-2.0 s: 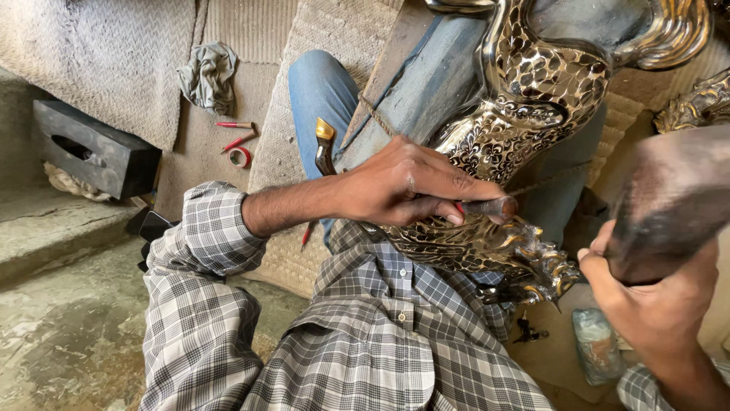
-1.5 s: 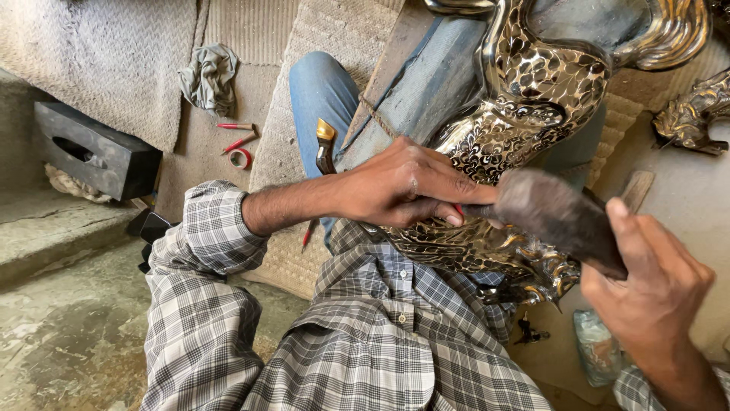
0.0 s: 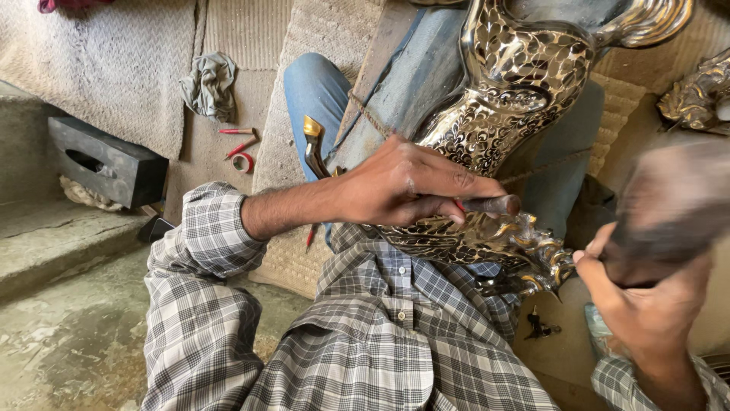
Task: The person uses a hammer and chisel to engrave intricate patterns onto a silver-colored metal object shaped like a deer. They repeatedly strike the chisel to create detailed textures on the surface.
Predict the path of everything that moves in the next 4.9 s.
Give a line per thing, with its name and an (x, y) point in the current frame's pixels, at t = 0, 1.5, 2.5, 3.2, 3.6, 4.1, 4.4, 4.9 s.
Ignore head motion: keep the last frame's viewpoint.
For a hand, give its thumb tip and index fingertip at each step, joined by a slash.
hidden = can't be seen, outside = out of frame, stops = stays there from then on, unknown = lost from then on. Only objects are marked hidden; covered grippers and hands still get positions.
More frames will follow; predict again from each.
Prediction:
dark wooden block mallet: (667, 212) (562, 221) (633, 228) (585, 210) (589, 214) (592, 217) (592, 227) (614, 222)
metal chisel with red band: (487, 205) (476, 213) (485, 204) (486, 209) (489, 214) (491, 216) (491, 221) (494, 224)
left hand: (448, 198)/(489, 193) (432, 198)/(487, 197) (456, 210)/(491, 191) (457, 210)/(489, 195) (443, 196)/(489, 194) (431, 199)/(490, 197) (433, 201)/(490, 203) (451, 201)/(501, 204)
right hand: (591, 251)/(653, 214) (592, 249)/(631, 221) (584, 254)/(634, 227) (586, 244)/(611, 223) (582, 247)/(613, 219) (588, 250)/(611, 222) (585, 250)/(607, 231) (603, 248)/(674, 234)

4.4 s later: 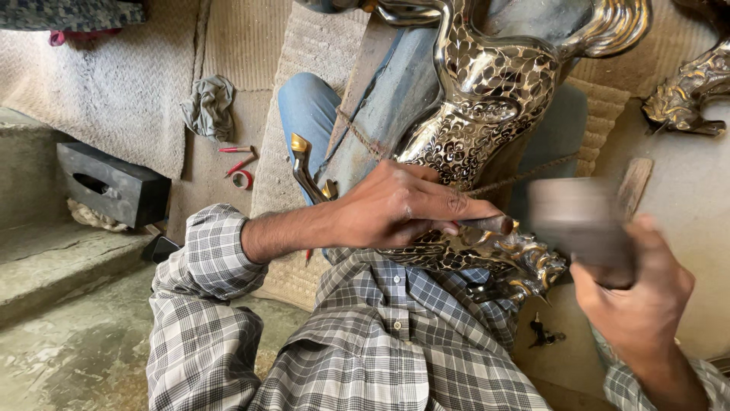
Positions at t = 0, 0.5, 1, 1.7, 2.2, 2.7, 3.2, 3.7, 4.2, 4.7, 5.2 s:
dark wooden block mallet: (584, 228) (606, 223) (577, 226) (558, 215) (638, 217) (557, 217) (623, 230) (629, 194) (575, 172) (575, 172) hidden
metal chisel with red band: (482, 226) (485, 229) (484, 217) (480, 215) (489, 219) (482, 220) (488, 225) (252, 124) (255, 115) (255, 63) (294, 6)
engraved silver and gold animal statue: (461, 132) (461, 132) (461, 132) (461, 132) (461, 132) (461, 132) (461, 132) (461, 132) (432, 159) (425, 139) (439, 106)
left hand: (426, 208)/(480, 208) (443, 207)/(491, 209) (457, 217)/(495, 198) (454, 210)/(491, 198) (432, 207)/(490, 198) (439, 210)/(490, 202) (435, 216)/(493, 205) (283, 130)/(269, 108) (274, 120)/(243, 91) (270, 74)/(236, 33) (297, 17)/outside
right hand: (582, 252)/(602, 232) (601, 249)/(668, 233) (592, 260)/(616, 236) (581, 250)/(624, 212) (578, 248)/(629, 213) (583, 252)/(620, 222) (585, 254)/(611, 229) (575, 229)/(645, 207) (582, 274)/(576, 242) (542, 251)/(555, 223) (518, 233)/(518, 214)

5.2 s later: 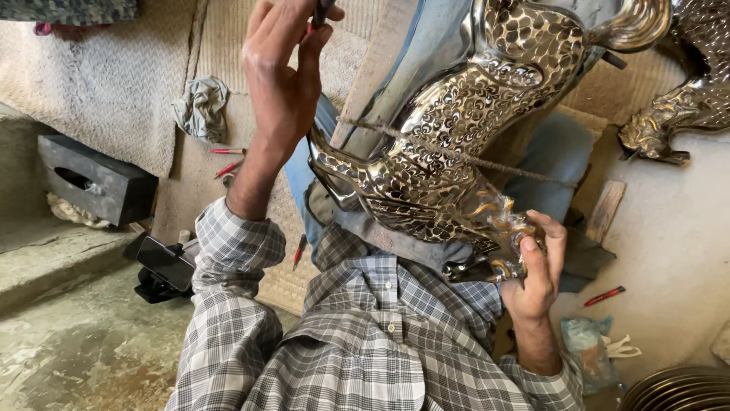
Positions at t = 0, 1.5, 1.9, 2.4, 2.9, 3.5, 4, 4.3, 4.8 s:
dark wooden block mallet: hidden (644, 195) (570, 199) (634, 188) (568, 205) (570, 206) (623, 189) (631, 187) (577, 201)
metal chisel with red band: (319, 14) (497, 183) (494, 189) (503, 187) (497, 195) (499, 197) (504, 181) (510, 184) (504, 191)
left hand: (321, 24)/outside (476, 204)/(509, 162) (477, 206)/(511, 163) (474, 199)/(513, 165) (481, 209)/(518, 167) (481, 207)/(526, 172) (487, 195)/(526, 162) (488, 205)/(524, 158) (479, 200)/(515, 175)
right hand: (520, 246)/(520, 227) (598, 256)/(653, 229) (607, 253)/(643, 222) (598, 246)/(638, 211) (599, 249)/(647, 211) (600, 248)/(653, 195) (601, 246)/(660, 188) (607, 242)/(657, 201) (586, 251)/(633, 199)

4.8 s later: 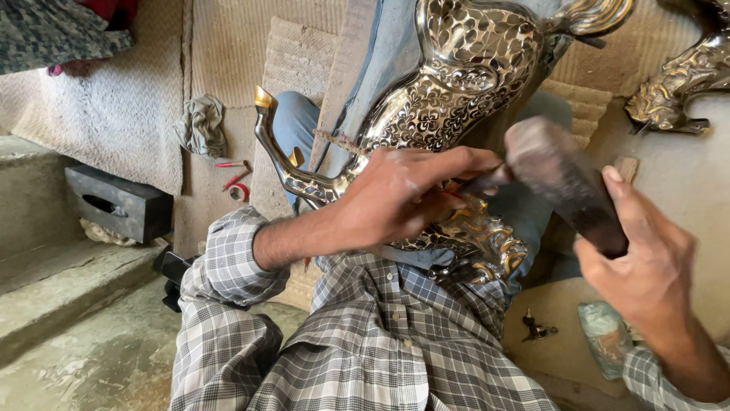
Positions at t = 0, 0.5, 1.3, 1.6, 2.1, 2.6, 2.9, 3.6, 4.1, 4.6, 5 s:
dark wooden block mallet: (565, 185) (622, 198) (592, 184) (576, 180) (588, 186) (629, 177) (584, 186) (670, 187) (622, 212) (627, 192) (599, 186)
left hand: (456, 194)/(486, 165) (457, 198)/(489, 156) (459, 203)/(493, 160) (459, 202)/(495, 159) (458, 205)/(495, 166) (457, 206)/(495, 166) (456, 207)/(495, 167) (460, 202)/(498, 157) (450, 205)/(481, 167) (453, 201)/(487, 160) (455, 206)/(490, 163)
right hand: (583, 236)/(621, 178) (542, 237)/(612, 211) (568, 240)/(623, 191) (572, 242)/(631, 192) (573, 236)/(638, 182) (575, 237)/(629, 178) (580, 235)/(640, 176) (577, 226)/(610, 195) (537, 231)/(601, 211) (582, 249)/(641, 216) (578, 247)/(611, 197)

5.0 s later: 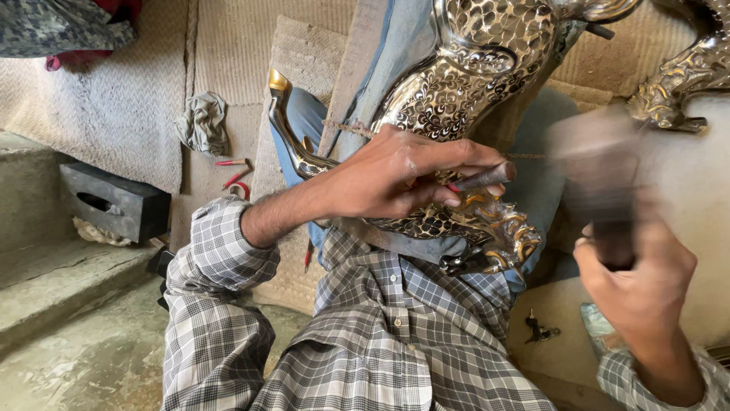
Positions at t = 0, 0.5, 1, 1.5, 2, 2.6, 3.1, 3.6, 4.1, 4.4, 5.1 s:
dark wooden block mallet: (602, 186) (597, 184) (648, 181) (577, 191) (668, 186) (632, 189) (657, 180) (569, 191) (652, 179) (577, 195) (563, 189)
right hand: (581, 247)/(614, 196) (575, 235)/(616, 194) (583, 238)/(614, 198) (582, 233)/(622, 184) (576, 228)/(649, 178) (558, 239)/(640, 218) (573, 242)/(649, 192) (575, 242)/(637, 191) (578, 239)/(640, 193) (583, 238)/(633, 196) (577, 236)/(623, 188)

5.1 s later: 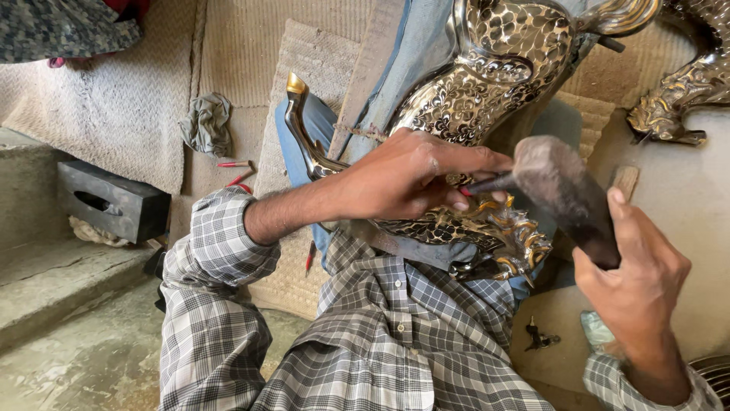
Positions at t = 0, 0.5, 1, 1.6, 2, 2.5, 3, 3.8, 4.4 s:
dark wooden block mallet: (567, 196) (677, 268) (577, 208) (580, 210) (581, 217) (674, 240) (615, 229) (580, 227) (578, 229)
metal chisel with red band: (487, 185) (485, 190) (483, 194) (482, 199) (483, 202) (487, 187) (479, 199) (482, 202) (481, 207)
left hand: (470, 198)/(507, 166) (449, 191)/(503, 167) (439, 192)/(502, 170) (446, 202)/(504, 181) (446, 206)/(504, 181) (454, 197)/(502, 168) (451, 200)/(496, 184) (455, 220)/(503, 191) (453, 220)/(502, 196)
right hand: (579, 242)/(627, 196) (607, 253)/(710, 247) (575, 247)/(624, 214) (573, 249)/(619, 216) (578, 248)/(624, 219) (589, 254)/(652, 226) (585, 252)/(645, 234) (567, 260)/(618, 229) (569, 262)/(611, 229)

